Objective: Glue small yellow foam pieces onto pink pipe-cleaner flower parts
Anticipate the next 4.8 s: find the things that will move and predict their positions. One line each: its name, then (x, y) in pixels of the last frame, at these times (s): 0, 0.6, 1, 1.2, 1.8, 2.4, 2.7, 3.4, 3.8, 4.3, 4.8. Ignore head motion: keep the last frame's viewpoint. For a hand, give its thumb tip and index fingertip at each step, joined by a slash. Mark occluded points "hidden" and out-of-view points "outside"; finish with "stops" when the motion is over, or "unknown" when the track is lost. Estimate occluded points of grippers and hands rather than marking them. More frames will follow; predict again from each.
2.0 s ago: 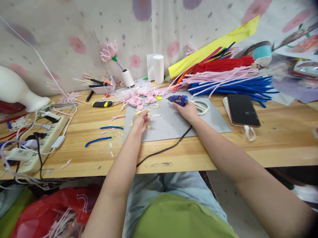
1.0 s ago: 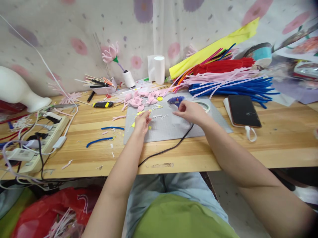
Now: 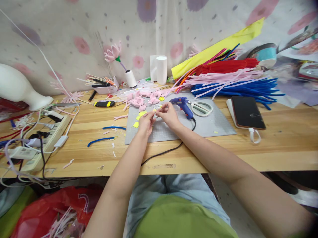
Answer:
tiny yellow foam piece: (155, 112) (155, 112) (155, 113) (156, 113) (155, 114) (156, 113) (156, 113) (158, 113) (159, 113) (159, 109) (163, 108)
left hand: (155, 111)/(153, 112) (157, 111)/(156, 111) (156, 110)/(154, 111) (156, 110)/(154, 112) (157, 110)/(154, 113) (157, 111)/(155, 113) (155, 110)/(157, 113) (157, 113)/(157, 114) (157, 114)/(157, 116) (159, 111)/(157, 105) (149, 111)/(145, 106)
right hand: (156, 112)/(162, 108) (155, 114)/(163, 109) (156, 115)/(163, 109) (156, 115)/(162, 109) (155, 118)/(159, 112) (157, 115)/(160, 112) (158, 115)/(160, 112) (161, 116)/(161, 111) (158, 113)/(163, 109) (161, 108)/(168, 106) (163, 108)/(168, 107)

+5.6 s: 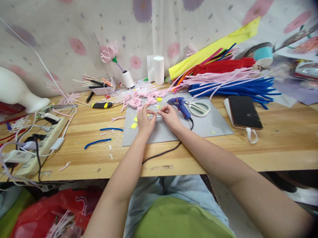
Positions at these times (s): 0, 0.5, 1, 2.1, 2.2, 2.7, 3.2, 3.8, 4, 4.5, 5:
left hand: (155, 115)/(151, 104) (143, 105)/(136, 93) (153, 113)/(153, 103) (134, 113)/(132, 115) (134, 114)/(133, 116) (150, 120)/(150, 110) (147, 119)/(143, 111) (139, 116)/(137, 106) (152, 120)/(152, 109) (146, 119)/(144, 111) (143, 117)/(139, 111)
right hand: (157, 111)/(162, 110) (164, 113)/(165, 110) (163, 114)/(163, 113) (160, 110)/(161, 113) (162, 109)/(161, 111) (164, 115)/(157, 112) (158, 118)/(155, 113) (157, 117)/(154, 113) (157, 117)/(153, 114) (164, 118)/(163, 116) (170, 108)/(173, 106)

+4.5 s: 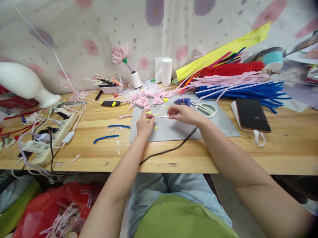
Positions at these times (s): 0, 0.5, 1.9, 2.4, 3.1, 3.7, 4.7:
blue hot glue gun: (183, 102) (184, 103) (171, 112) (171, 112) (190, 100) (188, 103) (188, 103)
yellow foam strip: (150, 113) (148, 112) (148, 112) (148, 113) (145, 112) (138, 112) (146, 113)
left hand: (153, 117)/(151, 110) (150, 116)/(146, 110) (151, 116)/(146, 109) (151, 116)/(147, 110) (150, 114)/(143, 108) (143, 112)/(136, 108) (147, 114)/(141, 110)
right hand: (171, 118)/(170, 115) (177, 108)/(180, 106) (165, 118)/(165, 116) (166, 118)/(165, 116) (180, 104)/(184, 107) (184, 118)/(192, 115) (156, 118)/(156, 116)

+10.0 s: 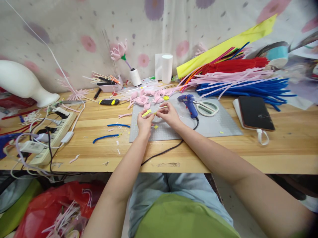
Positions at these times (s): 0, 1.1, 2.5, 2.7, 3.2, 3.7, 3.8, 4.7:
right hand: (156, 113)/(161, 107) (158, 113)/(161, 109) (159, 108)/(164, 105) (162, 107)/(166, 104) (165, 107)/(169, 103) (156, 116)/(161, 109) (157, 115)/(161, 109) (157, 113)/(163, 108)

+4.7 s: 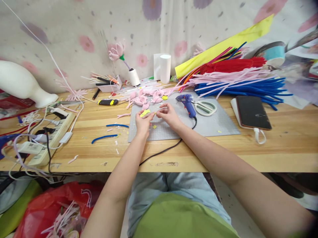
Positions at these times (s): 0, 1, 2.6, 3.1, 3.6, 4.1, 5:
blue hot glue gun: (187, 101) (187, 101) (187, 101) (188, 94) (169, 109) stops
right hand: (155, 113)/(161, 108) (155, 116)/(160, 108) (188, 105)/(197, 105) (181, 100)/(183, 101) (164, 116)/(167, 117) stops

